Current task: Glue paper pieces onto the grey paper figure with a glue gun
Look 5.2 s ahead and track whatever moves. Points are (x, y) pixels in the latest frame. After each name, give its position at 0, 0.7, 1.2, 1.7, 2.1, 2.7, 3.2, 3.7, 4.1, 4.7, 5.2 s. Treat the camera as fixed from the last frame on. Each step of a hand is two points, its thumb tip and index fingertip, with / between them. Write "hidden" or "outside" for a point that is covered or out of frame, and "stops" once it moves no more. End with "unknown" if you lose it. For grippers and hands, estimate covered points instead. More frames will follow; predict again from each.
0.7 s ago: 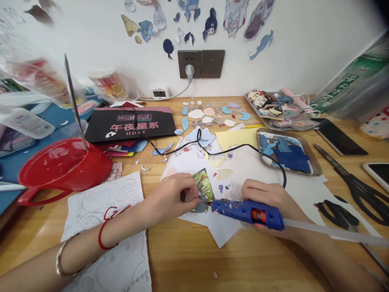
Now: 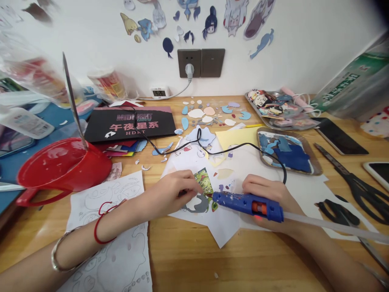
blue hot glue gun: (249, 205) (243, 204) (238, 203) (238, 205) (240, 204) (249, 203) (252, 214) (244, 221) (238, 221) (233, 224) (236, 222)
left hand: (194, 191)/(203, 197) (194, 190)/(200, 197) (193, 191)/(190, 193) (192, 192)/(181, 195) (193, 192)/(181, 199) (189, 198)/(187, 210) (193, 206)/(187, 207) (195, 208)/(194, 209) (192, 203)/(196, 209) (190, 202)/(197, 209) (194, 203)/(195, 207)
right hand: (252, 207)/(249, 204) (246, 205)/(243, 203) (238, 203)/(242, 204) (242, 206)/(242, 208) (241, 203)/(241, 204) (252, 204)/(245, 201) (248, 216)/(243, 206) (239, 204)/(237, 211) (235, 204)/(232, 209) (234, 205)/(237, 215) (236, 218)/(242, 218)

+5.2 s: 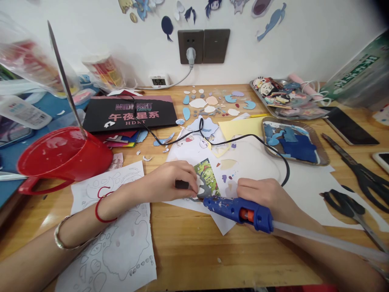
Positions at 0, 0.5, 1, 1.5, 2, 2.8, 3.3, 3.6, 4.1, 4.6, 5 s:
blue hot glue gun: (239, 211) (253, 214) (258, 203) (243, 188) (236, 181) (228, 172) (233, 176) (237, 179) (254, 188) (269, 187) (269, 191)
left hand: (197, 193)/(198, 196) (198, 195)/(194, 194) (197, 188)/(195, 188) (194, 179)/(200, 176) (195, 180)/(197, 183) (193, 183)/(196, 184) (193, 183)/(193, 185) (193, 181)/(196, 181) (195, 180)/(198, 179) (191, 186)/(191, 189) (190, 189)/(196, 180)
right hand: (239, 206)/(245, 207) (246, 195)/(242, 199) (253, 206)/(246, 194) (245, 191)/(241, 187) (240, 183)/(238, 184) (232, 177)/(232, 180) unknown

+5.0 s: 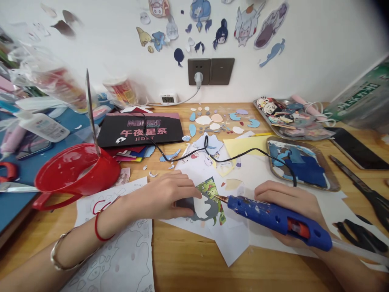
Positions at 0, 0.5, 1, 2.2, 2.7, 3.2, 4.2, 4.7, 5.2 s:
blue hot glue gun: (277, 220) (268, 240) (240, 254) (244, 255) (225, 262) (234, 260) (260, 244) (268, 234) (321, 186)
left hand: (194, 211)/(201, 200) (202, 209)/(200, 208) (203, 203)/(199, 208) (193, 201)/(199, 208) (196, 202)/(200, 207) (195, 202)/(199, 207) (194, 218)/(194, 219) (186, 243)/(205, 214) unknown
right hand: (266, 217)/(258, 208) (258, 216)/(253, 221) (240, 218)/(248, 228) (253, 222)/(260, 236) (238, 222)/(245, 242) (248, 229)/(251, 247) (261, 216)/(261, 219) (261, 216)/(260, 213) (266, 191)/(264, 187)

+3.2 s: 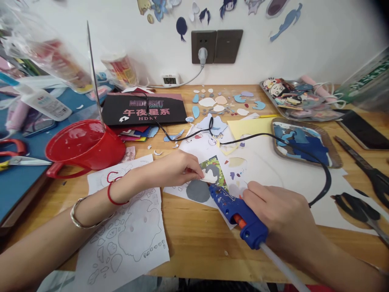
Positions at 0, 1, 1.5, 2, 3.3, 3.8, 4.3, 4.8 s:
blue hot glue gun: (239, 214) (265, 200) (273, 192) (339, 123) hidden (278, 192) (318, 215) (318, 215)
left hand: (200, 176)/(204, 181) (199, 190)/(199, 192) (192, 211)/(210, 188) unknown
right hand: (251, 196)/(253, 212) (265, 185)/(264, 190) (264, 186)/(263, 184) (271, 161)/(270, 157) (328, 159)/(327, 125) (296, 198)/(261, 182) (217, 167)/(217, 171) (224, 147)/(218, 149)

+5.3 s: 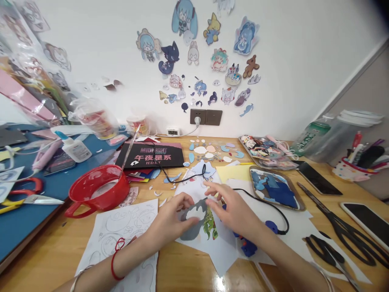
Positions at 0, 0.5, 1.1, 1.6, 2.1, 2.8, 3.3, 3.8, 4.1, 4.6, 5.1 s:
grey paper figure with white face: (193, 220) (197, 226) (201, 237) (200, 242) (202, 234) (200, 243) (202, 223) (202, 234) (203, 231) (201, 227) (197, 232)
left hand: (196, 218)/(193, 207) (199, 220)/(197, 206) (200, 231)/(199, 201) (201, 236)/(203, 206) (203, 225)/(198, 204) (202, 233)/(201, 202) (202, 216)/(202, 203) (203, 220)/(206, 209) (205, 226)/(203, 207) (201, 220)/(205, 211) (198, 222)/(198, 225)
right hand: (210, 199)/(203, 185) (206, 210)/(201, 210) (221, 203)/(218, 208) (206, 216)/(204, 226) (226, 200)/(217, 196) (209, 223)/(202, 228) (222, 201)/(220, 209) (206, 222)/(199, 224) (227, 197)/(224, 207) (205, 217)/(202, 215) (201, 222)/(201, 223)

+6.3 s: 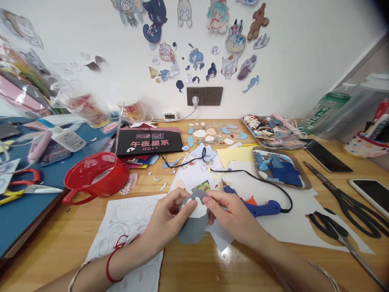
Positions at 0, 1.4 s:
grey paper figure with white face: (194, 217) (196, 206)
left hand: (197, 199)/(192, 206) (192, 185)/(190, 203)
right hand: (203, 198)/(208, 217) (229, 174)/(237, 192)

